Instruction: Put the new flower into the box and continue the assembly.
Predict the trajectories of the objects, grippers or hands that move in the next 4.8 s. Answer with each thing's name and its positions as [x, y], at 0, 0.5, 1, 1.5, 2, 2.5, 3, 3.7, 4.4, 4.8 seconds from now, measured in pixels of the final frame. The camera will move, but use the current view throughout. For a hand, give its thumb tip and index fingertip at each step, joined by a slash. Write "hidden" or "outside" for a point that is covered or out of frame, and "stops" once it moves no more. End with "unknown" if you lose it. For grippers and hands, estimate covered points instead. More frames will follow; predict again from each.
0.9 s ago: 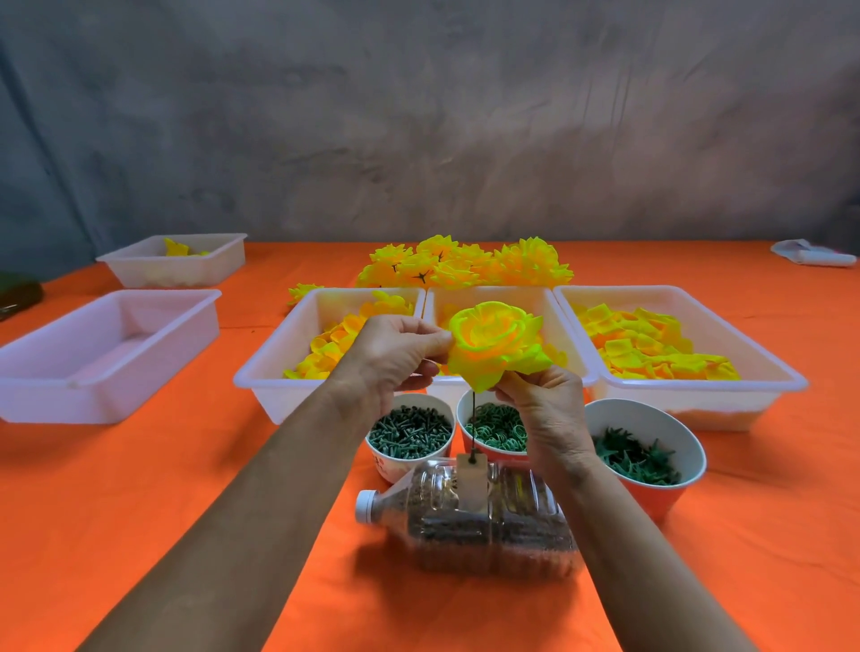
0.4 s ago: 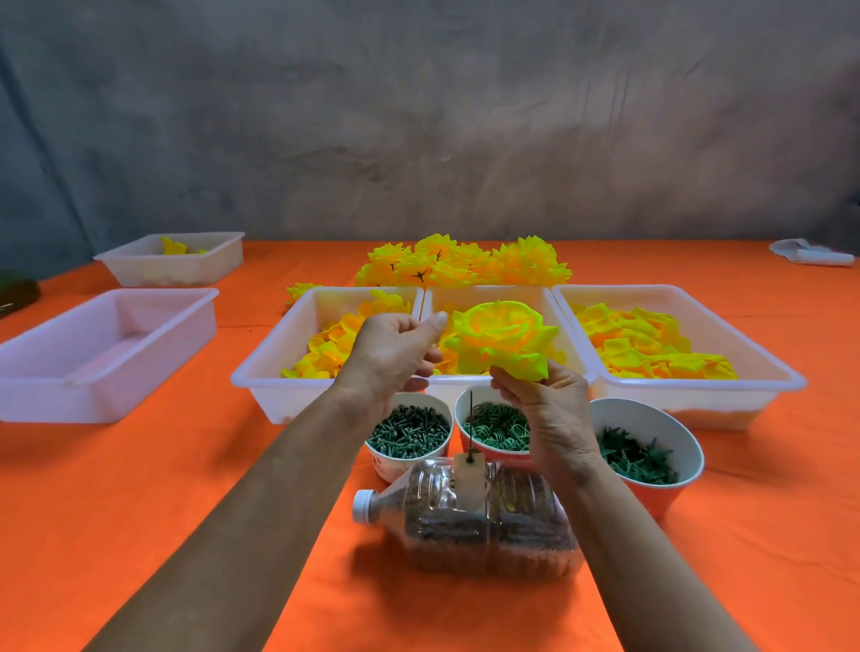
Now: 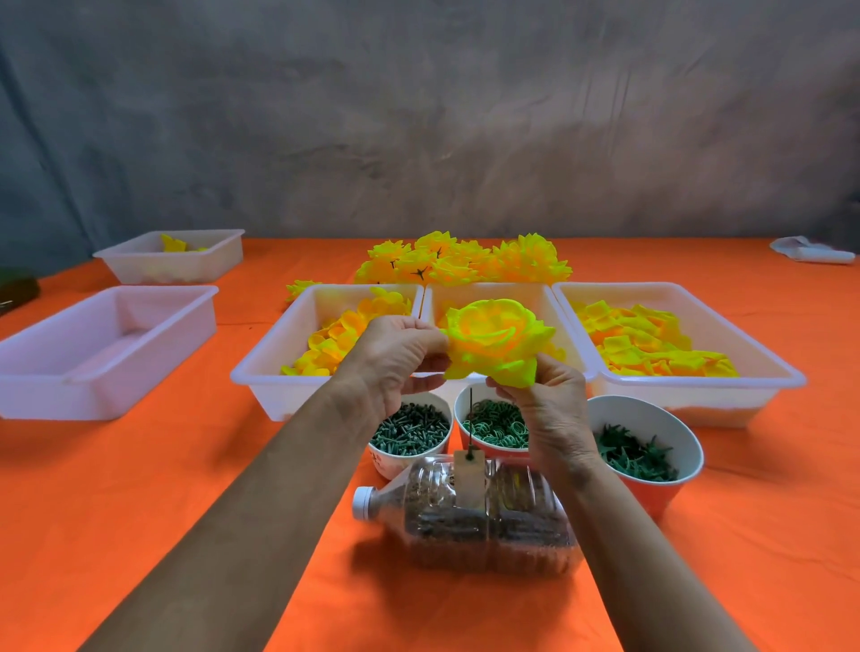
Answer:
yellow artificial rose: [494, 340] [500, 335] [503, 343] [500, 344] [501, 337] [493, 349] [487, 355] [485, 354] [489, 340] [490, 311]
left hand: [455, 344]/[446, 339] [447, 318]/[438, 313] [459, 330]/[449, 338] [447, 321]/[453, 325] [461, 335]/[455, 348] [450, 357]/[446, 349] [454, 345]/[448, 340] [453, 324]/[453, 324] [456, 315]/[453, 317] [429, 289]/[436, 311]
right hand: [483, 364]/[488, 357] [482, 362]/[486, 340] [485, 366]/[493, 344] [479, 373]/[490, 360] [485, 364]/[497, 351] [477, 368]/[482, 358] [473, 379]/[478, 360] [484, 372]/[480, 369] [479, 356]/[483, 352] [482, 346]/[489, 342]

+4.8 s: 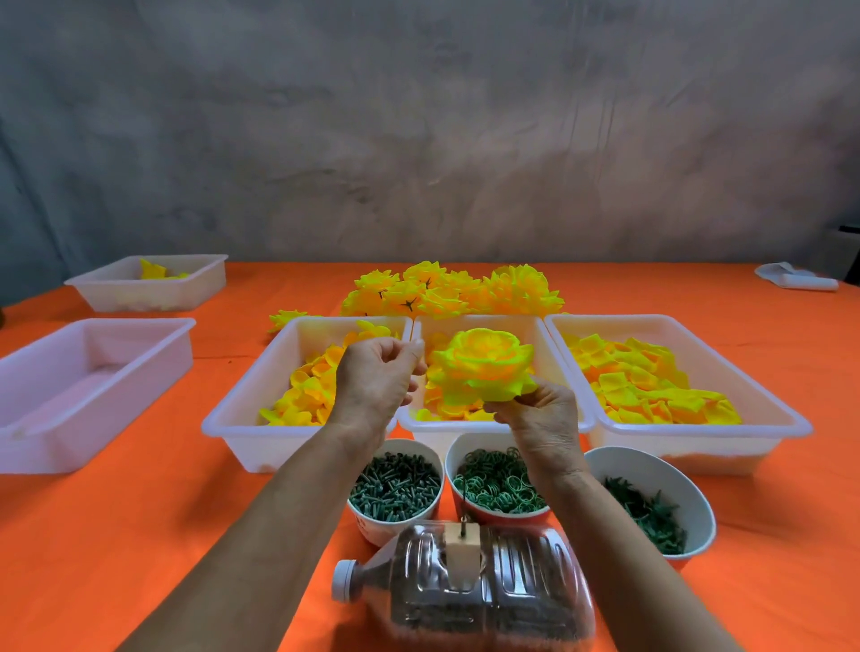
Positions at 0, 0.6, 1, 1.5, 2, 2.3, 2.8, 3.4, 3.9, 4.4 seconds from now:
yellow artificial rose: [484, 366] [478, 303] [479, 281] [476, 277] [470, 268] [473, 265] [475, 255] [467, 269] stops
left hand: [417, 337]/[426, 361] [405, 311]/[414, 322] [420, 303]/[428, 313] [426, 316]/[433, 326] [421, 322]/[430, 328] [422, 322]/[432, 329] [423, 323]/[432, 331] [429, 329]/[435, 336] stops
right hand: [475, 398]/[482, 396] [474, 332]/[479, 329] [474, 311]/[476, 307] [471, 301]/[471, 300] [468, 293]/[467, 292] [471, 291]/[471, 290] [473, 276]/[474, 273] [470, 297]/[481, 290] [466, 289]/[482, 280] [480, 295]/[488, 287]

